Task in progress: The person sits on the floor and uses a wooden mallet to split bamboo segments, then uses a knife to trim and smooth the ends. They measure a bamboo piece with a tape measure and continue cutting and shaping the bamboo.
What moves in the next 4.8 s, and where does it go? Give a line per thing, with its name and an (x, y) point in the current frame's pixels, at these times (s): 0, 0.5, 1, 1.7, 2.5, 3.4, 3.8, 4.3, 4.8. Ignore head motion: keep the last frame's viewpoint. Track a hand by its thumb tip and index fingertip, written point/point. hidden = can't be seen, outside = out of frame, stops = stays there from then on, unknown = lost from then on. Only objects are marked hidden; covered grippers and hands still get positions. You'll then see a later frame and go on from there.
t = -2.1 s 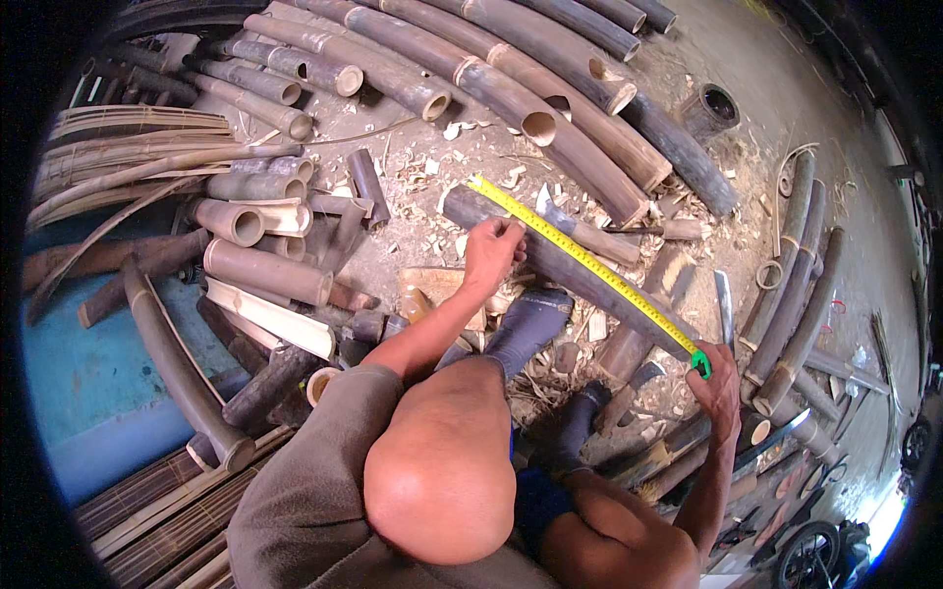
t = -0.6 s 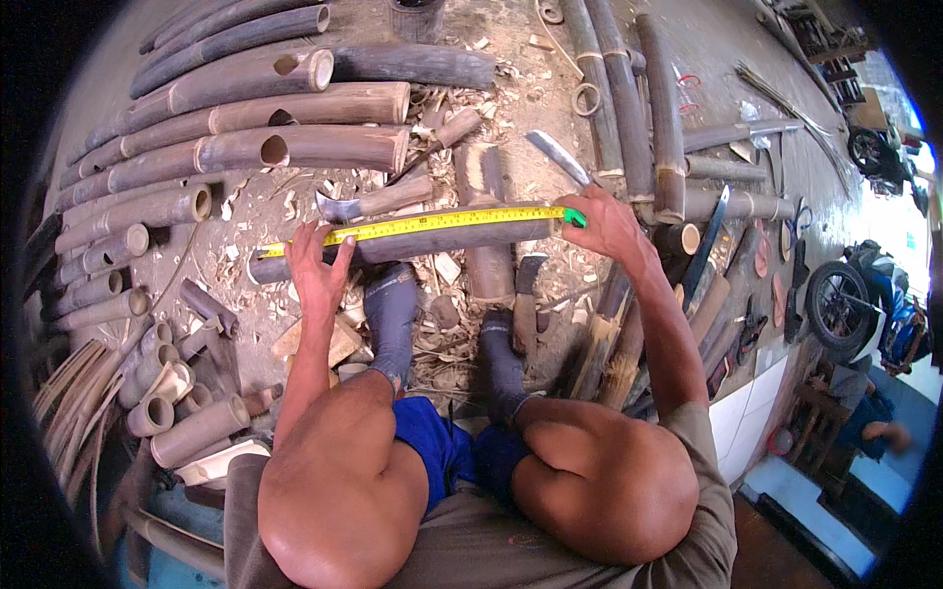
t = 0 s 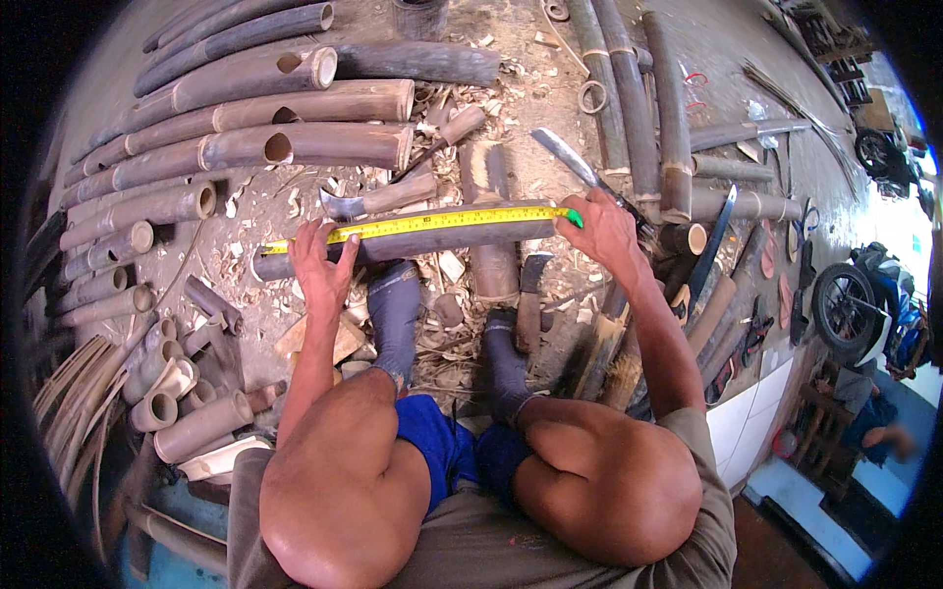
left hand: (354, 240)/(331, 225) (364, 244)/(333, 223) (380, 254)/(335, 223) (370, 271)/(340, 223) (356, 268)/(334, 220) (382, 242)/(366, 220) (400, 265)/(392, 205) (382, 265)/(382, 210) (376, 266)/(374, 212)

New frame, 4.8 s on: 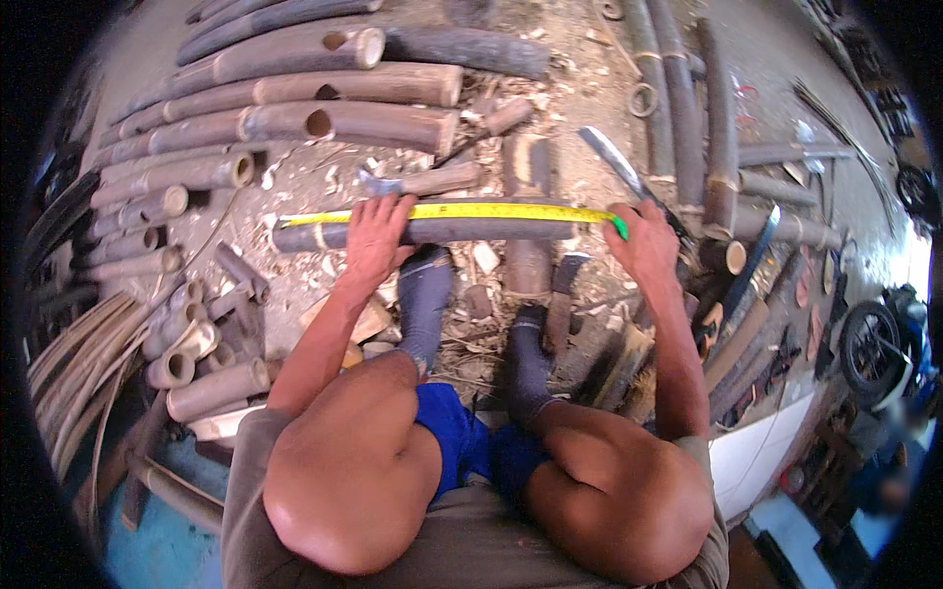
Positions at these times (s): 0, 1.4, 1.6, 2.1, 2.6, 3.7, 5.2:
green and black tape measure with yellow tape: (619, 227) (612, 227) (609, 229) (612, 226) (608, 227) (603, 216) (615, 250)
left hand: (409, 250)/(412, 196) (409, 221)/(394, 207) (410, 220)/(393, 208) (412, 217)/(395, 206) (409, 217)/(393, 206) (487, 223)/(469, 196) (492, 228)/(459, 207)
right hand: (607, 227)/(614, 211) (604, 228)/(610, 216) (601, 228)/(607, 216) (601, 224)/(609, 215) (590, 227)/(606, 216) (574, 221)/(611, 210) (652, 229)/(666, 210)

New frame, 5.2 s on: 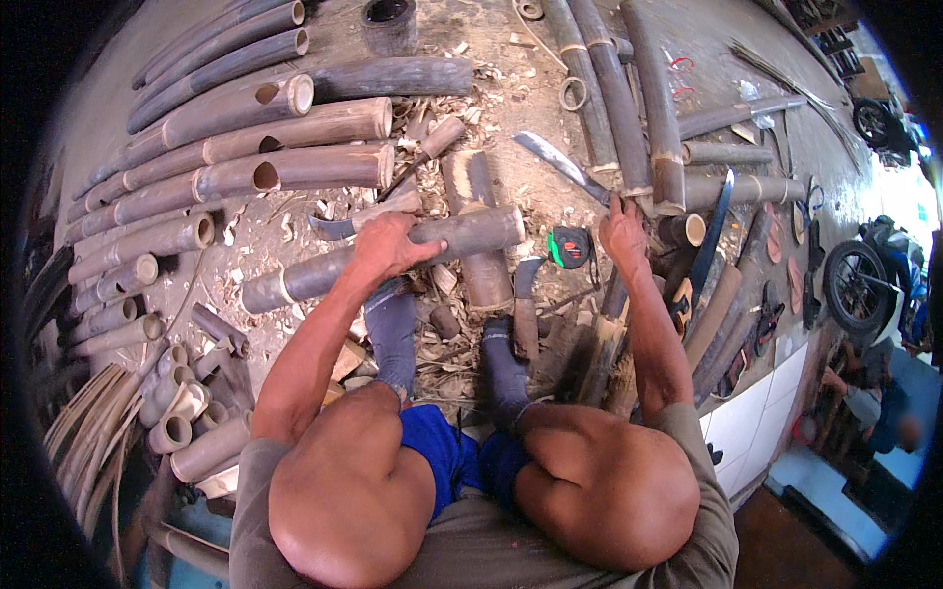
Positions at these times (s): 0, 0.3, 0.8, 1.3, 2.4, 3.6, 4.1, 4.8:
dark bamboo segment with a pale node ring: (383, 258) (386, 262) (399, 256) (410, 253) (410, 257) (382, 250) (382, 256) (383, 265)
straight hand saw with black handle: (578, 177) (577, 182) (597, 183) (513, 252) (494, 254) (563, 196) stops
curved knife with wooden handle: (525, 308) (525, 308) (525, 308) (525, 308) (525, 308) (527, 298) (660, 346) (588, 187)
left hand: (445, 248)/(411, 233) (448, 254)/(413, 238) (476, 249)/(444, 224) (479, 237)/(450, 215) (466, 263)/(447, 221) (449, 259)/(441, 214) (443, 267)/(441, 222) (439, 279)/(435, 228)
right hand: (606, 219)/(618, 197) (606, 220)/(619, 207) (606, 206)/(609, 188) (536, 340)/(544, 298) (517, 333)/(518, 286) (522, 326)/(545, 285) (650, 354)/(655, 307) (593, 215)/(608, 188)

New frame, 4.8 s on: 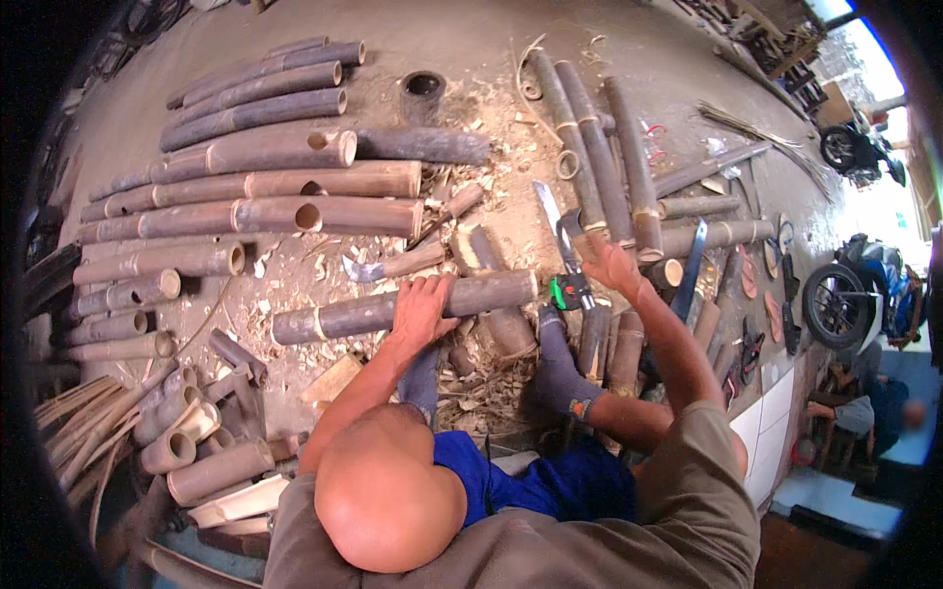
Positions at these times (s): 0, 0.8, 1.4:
short worn bamboo support block: (500, 314) (481, 319) (494, 331)
right hand: (584, 264)/(596, 241) (467, 351)/(504, 336) (509, 332)/(525, 294)

